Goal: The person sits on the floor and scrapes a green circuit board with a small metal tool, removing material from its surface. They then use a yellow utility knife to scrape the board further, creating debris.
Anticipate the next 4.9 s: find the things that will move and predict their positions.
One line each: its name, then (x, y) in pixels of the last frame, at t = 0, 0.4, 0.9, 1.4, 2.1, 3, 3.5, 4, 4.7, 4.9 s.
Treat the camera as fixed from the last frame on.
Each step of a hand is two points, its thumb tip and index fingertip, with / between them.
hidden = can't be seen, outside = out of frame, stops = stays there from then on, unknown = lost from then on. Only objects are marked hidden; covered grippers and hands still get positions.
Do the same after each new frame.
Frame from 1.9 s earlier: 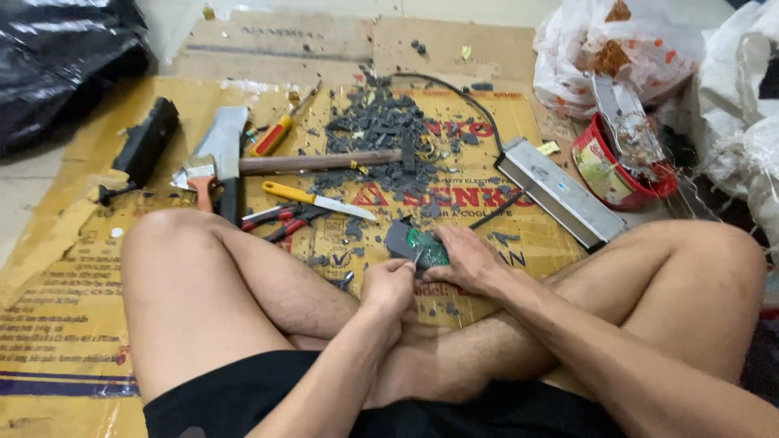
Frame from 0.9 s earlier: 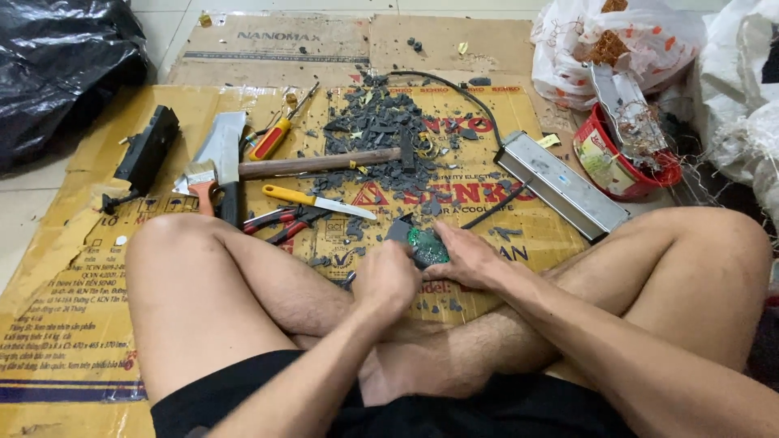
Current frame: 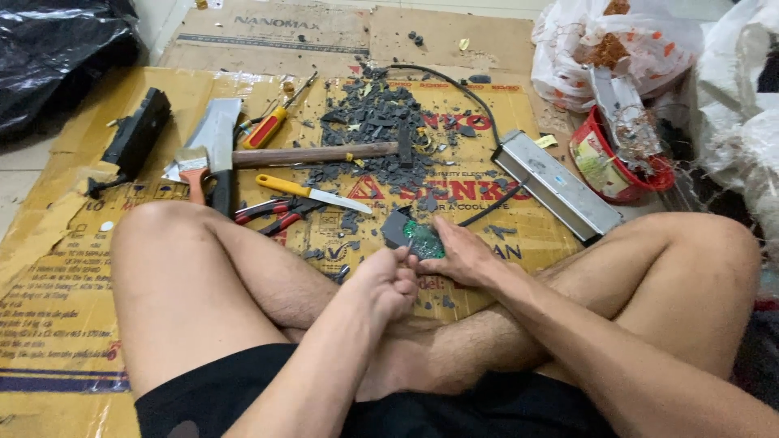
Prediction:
green circuit board with gray coating and black cable: (424, 240) (418, 241) (418, 243) (417, 240) (424, 255) (427, 268) (424, 267) (419, 253) stops
small amber-handled screwdriver: (407, 252) hidden hidden hidden hidden (399, 244) (403, 244) (381, 244) hidden hidden
left hand: (400, 253)/(410, 259) (409, 261)/(411, 253) (413, 266)/(413, 249) (407, 249)/(407, 244) (388, 242)/(386, 236) (399, 255)/(397, 249) (398, 258)/(401, 253) (364, 246)/(377, 245) (386, 244)/(382, 253) (387, 253)/(394, 254)
right hand: (419, 266)/(430, 232) (409, 262)/(433, 238) (410, 263)/(437, 234) (405, 264)/(437, 237) (403, 248)/(433, 241) (416, 241)/(426, 248) (422, 241)/(422, 244) (441, 270)/(417, 231) (415, 269)/(422, 234) (417, 269)/(423, 234)

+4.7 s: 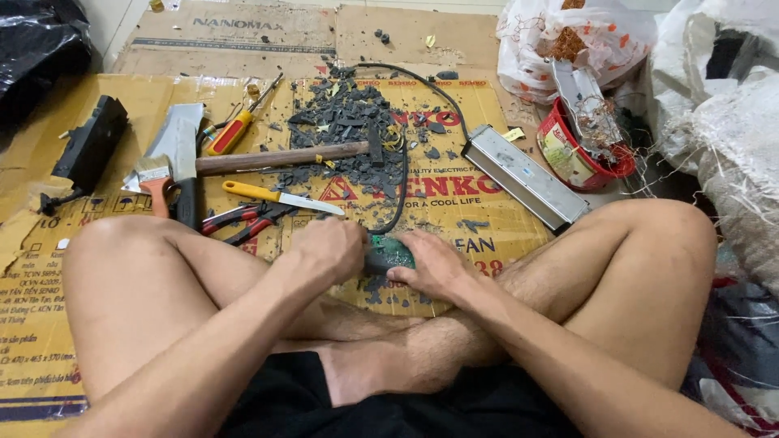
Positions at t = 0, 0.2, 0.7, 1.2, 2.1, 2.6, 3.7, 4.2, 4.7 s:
green circuit board with gray coating and black cable: (394, 254) (396, 254) (399, 250) (400, 253) (401, 253) (400, 253) (407, 245) stops
left hand: (359, 249)/(357, 259) (361, 258)/(369, 259) (377, 251)/(384, 259) (376, 252)/(369, 258) (378, 245)/(366, 254) (353, 253)/(367, 249) (365, 269)/(376, 269) (385, 268)/(378, 274) (364, 276)/(375, 278)
right hand: (390, 273)/(397, 237) (392, 273)/(398, 236) (394, 273)/(401, 243) (399, 274)/(398, 244) (391, 272)/(398, 247) (429, 254)/(397, 233) (381, 275)/(411, 217) stops

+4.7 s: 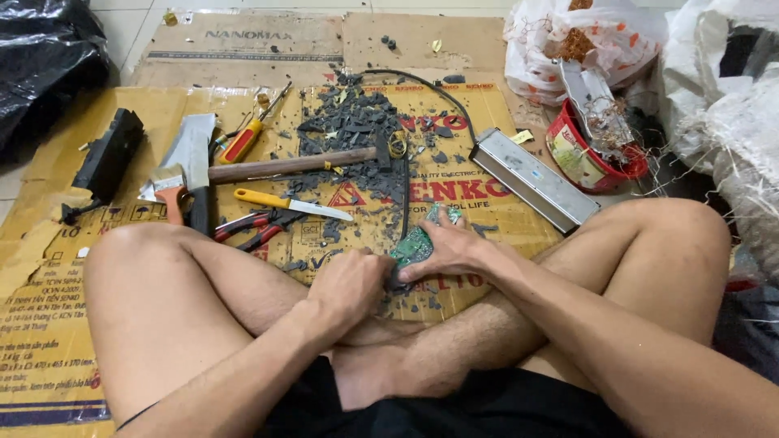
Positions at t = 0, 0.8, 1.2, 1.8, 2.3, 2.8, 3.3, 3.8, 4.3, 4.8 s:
left hand: (374, 278)/(385, 280) (390, 271)/(390, 270) (400, 273)/(399, 271) (404, 270)/(405, 263) (386, 252)/(392, 252) (383, 269)/(388, 259) (395, 267)/(405, 266) (377, 269)/(386, 270) (374, 265)/(378, 270) (377, 259)/(391, 258)
right hand: (392, 281)/(419, 221) (391, 276)/(420, 219) (394, 274)/(420, 219) (394, 272)/(421, 219) (391, 271)/(422, 219) (419, 271)/(427, 211) (405, 271)/(420, 234) (433, 265)/(421, 232) stops

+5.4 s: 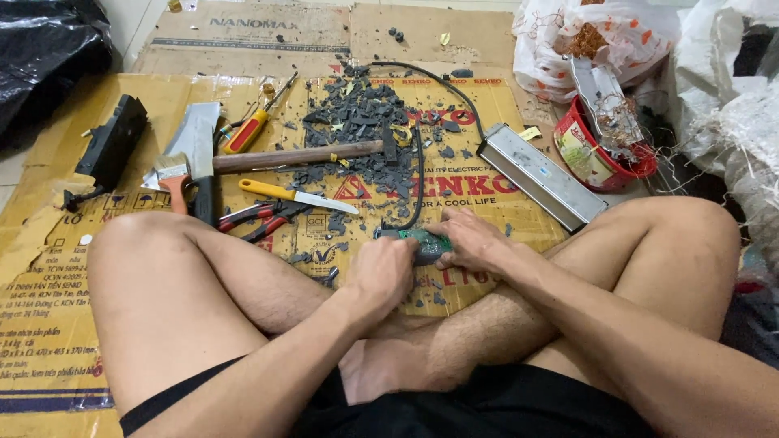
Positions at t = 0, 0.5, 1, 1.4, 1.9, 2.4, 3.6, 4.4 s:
green circuit board with gray coating and black cable: (428, 245) (431, 242) (428, 244) (420, 236) (435, 240) (442, 235) (426, 244) (438, 249)
left hand: (400, 256)/(412, 252) (416, 251)/(421, 255) (402, 252)/(406, 256) (413, 250)/(410, 247) (414, 235)/(416, 245) (422, 225)/(416, 227) (408, 253)/(409, 251) (425, 245)/(419, 254)
right hand: (440, 262)/(422, 232) (431, 269)/(427, 231) (431, 269)/(430, 231) (420, 263)/(438, 236) (432, 262)/(440, 236) (422, 255)/(441, 243) (423, 265)/(440, 240) (416, 264)/(446, 241)

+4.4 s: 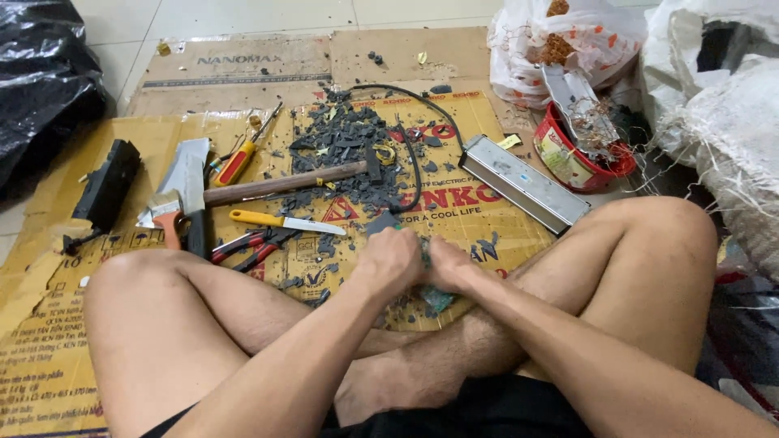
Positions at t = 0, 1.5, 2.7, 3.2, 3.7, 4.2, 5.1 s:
green circuit board with gray coating and black cable: (425, 259) (406, 262) (391, 256) (389, 253) (382, 248) (386, 249) (385, 233)
small amber-handled screwdriver: hidden (383, 259) (373, 255) (333, 263) stops
red and black pliers: (256, 247) (256, 247) (256, 247) (229, 244) (308, 246) (311, 254) (366, 245)
left hand: (410, 256)/(406, 265) (375, 274)/(380, 277) (368, 267)/(370, 262) (295, 234)/(290, 233) (293, 233)/(274, 229) (299, 272)/(290, 248) (358, 261)/(343, 267)
right hand: (403, 275)/(432, 250) (424, 222)/(426, 236) (409, 228)/(422, 234) (400, 228)/(415, 234) (408, 229)/(402, 222) (415, 230)/(408, 222) (415, 239)/(397, 217)

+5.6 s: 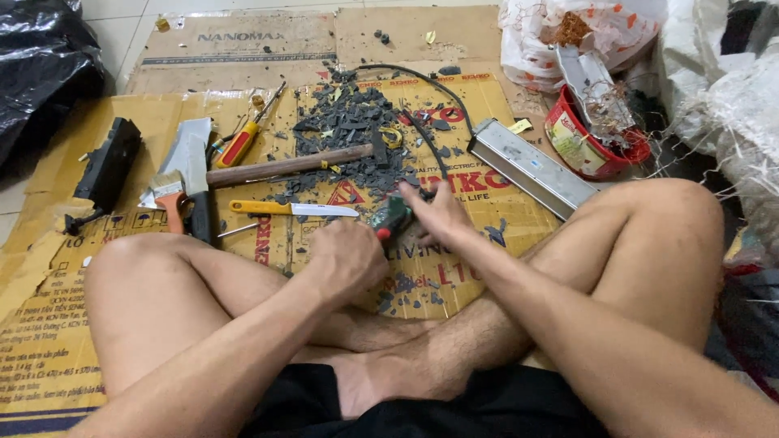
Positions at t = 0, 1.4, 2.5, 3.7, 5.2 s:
green circuit board with gray coating and black cable: (392, 219) (394, 224) (404, 208) (409, 209) (408, 214)
red and black pliers: (382, 232) (381, 246) (319, 234) stops
yellow-handled knife: (291, 209) (291, 209) (288, 207) (302, 185) (406, 241)
left hand: (366, 250)/(353, 250) (384, 275)/(379, 284) (305, 234)/(328, 212) (298, 204)/(292, 192) (399, 249)/(396, 228)
right hand: (401, 186)/(431, 190) (433, 248)/(442, 221) (416, 229)/(413, 236) (401, 233)/(404, 243) (409, 249)/(405, 256)

